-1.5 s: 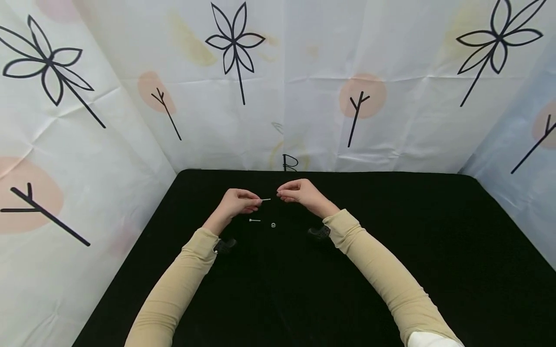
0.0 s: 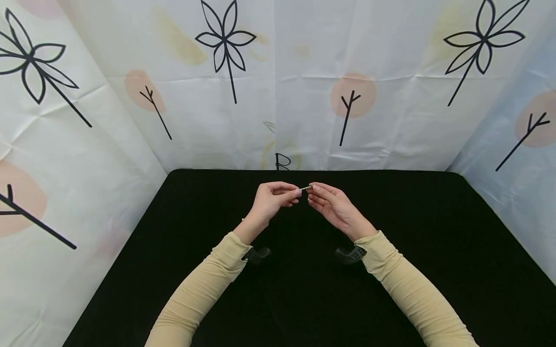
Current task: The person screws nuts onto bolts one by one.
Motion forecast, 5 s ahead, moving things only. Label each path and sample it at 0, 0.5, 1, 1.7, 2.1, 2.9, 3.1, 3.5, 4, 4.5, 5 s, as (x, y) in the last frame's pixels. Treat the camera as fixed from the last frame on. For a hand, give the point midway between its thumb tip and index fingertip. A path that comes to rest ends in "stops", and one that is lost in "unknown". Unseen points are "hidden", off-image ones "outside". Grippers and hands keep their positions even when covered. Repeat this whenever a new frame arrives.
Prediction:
right hand: (312, 185) (311, 189) (312, 191) (314, 194) stops

